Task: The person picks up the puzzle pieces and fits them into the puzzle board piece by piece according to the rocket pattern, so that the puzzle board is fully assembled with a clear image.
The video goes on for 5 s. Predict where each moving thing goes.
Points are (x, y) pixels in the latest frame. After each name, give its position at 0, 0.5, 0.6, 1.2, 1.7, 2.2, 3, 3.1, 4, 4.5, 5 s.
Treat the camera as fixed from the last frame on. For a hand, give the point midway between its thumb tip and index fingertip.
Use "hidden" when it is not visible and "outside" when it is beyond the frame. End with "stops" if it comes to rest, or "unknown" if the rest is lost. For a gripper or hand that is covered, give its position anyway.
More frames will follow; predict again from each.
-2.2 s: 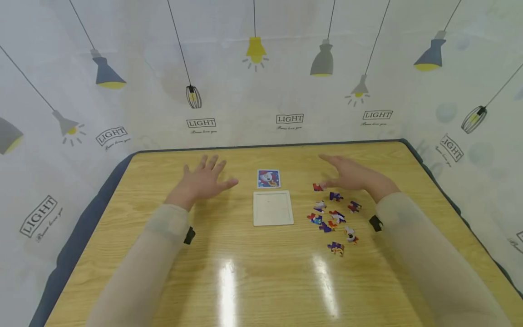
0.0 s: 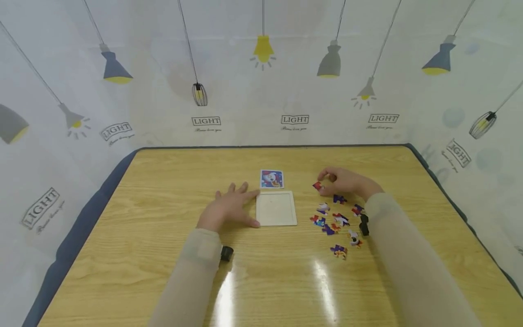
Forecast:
red corner puzzle piece: (318, 186) (319, 187) (319, 186) (318, 186) (319, 186) (319, 184) (269, 192) (269, 193) (265, 197) stops
right hand: (316, 186) (316, 186) (317, 186) (317, 186) (317, 185) (317, 184) (269, 192) (269, 192) (265, 197) stops

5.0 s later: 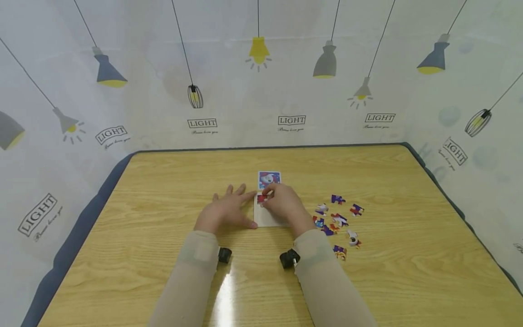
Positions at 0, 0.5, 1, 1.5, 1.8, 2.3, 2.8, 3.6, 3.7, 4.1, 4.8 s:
white, red and purple puzzle piece: (339, 219) (339, 219) (339, 219) (339, 219) (339, 219) (339, 219) (340, 218) (337, 215) (336, 216) (339, 208) (336, 194)
right hand: (264, 197) (265, 196) (294, 179) (336, 195) (344, 203) (339, 218) (339, 218) (337, 215) (337, 214) (339, 203) (337, 189)

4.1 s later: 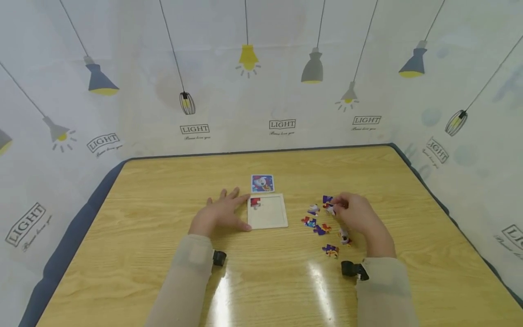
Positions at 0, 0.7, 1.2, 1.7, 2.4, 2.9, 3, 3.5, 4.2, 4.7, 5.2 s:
white, red and purple puzzle piece: (330, 208) (326, 194) (308, 181) (275, 184) (267, 196) (264, 199) stops
right hand: (330, 203) (327, 189) (311, 180) (280, 180) (271, 189) (268, 193) (267, 193) (268, 196) stops

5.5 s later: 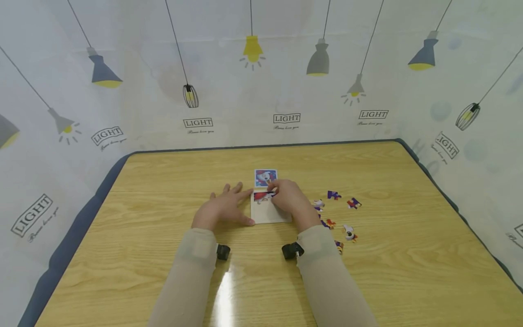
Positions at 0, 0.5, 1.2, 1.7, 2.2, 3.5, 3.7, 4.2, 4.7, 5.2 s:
right hand: (270, 194) (270, 195) (298, 158) (329, 180) (335, 193) (348, 192) (345, 196) (340, 220) (330, 241) (333, 227)

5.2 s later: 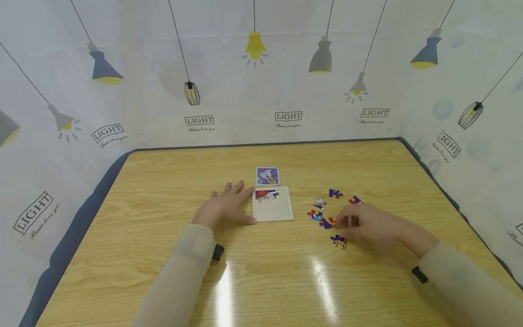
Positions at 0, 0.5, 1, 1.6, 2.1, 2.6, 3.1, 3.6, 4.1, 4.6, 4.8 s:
dark purple corner puzzle piece: (335, 193) (334, 193) (334, 194) (339, 195) (308, 181) (284, 190) (281, 193) stops
right hand: (334, 226) (329, 191) (330, 193) (335, 194) (305, 183) (282, 191) (280, 194) (279, 194) (280, 190) (303, 180) (315, 182)

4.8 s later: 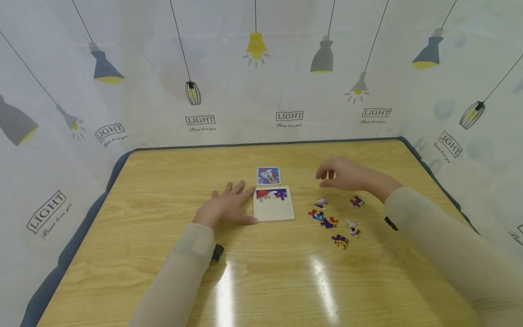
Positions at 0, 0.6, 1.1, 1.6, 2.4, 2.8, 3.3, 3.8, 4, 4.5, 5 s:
white and lavender puzzle piece: (321, 203) (321, 203) (321, 203) (321, 203) (321, 203) (321, 203) (321, 203) (321, 203) (321, 203) (323, 201) (318, 191)
right hand: (316, 182) (348, 194) (351, 194) (346, 198) (352, 193) (353, 199) (337, 195) (318, 200) (318, 200) (320, 199) (316, 192)

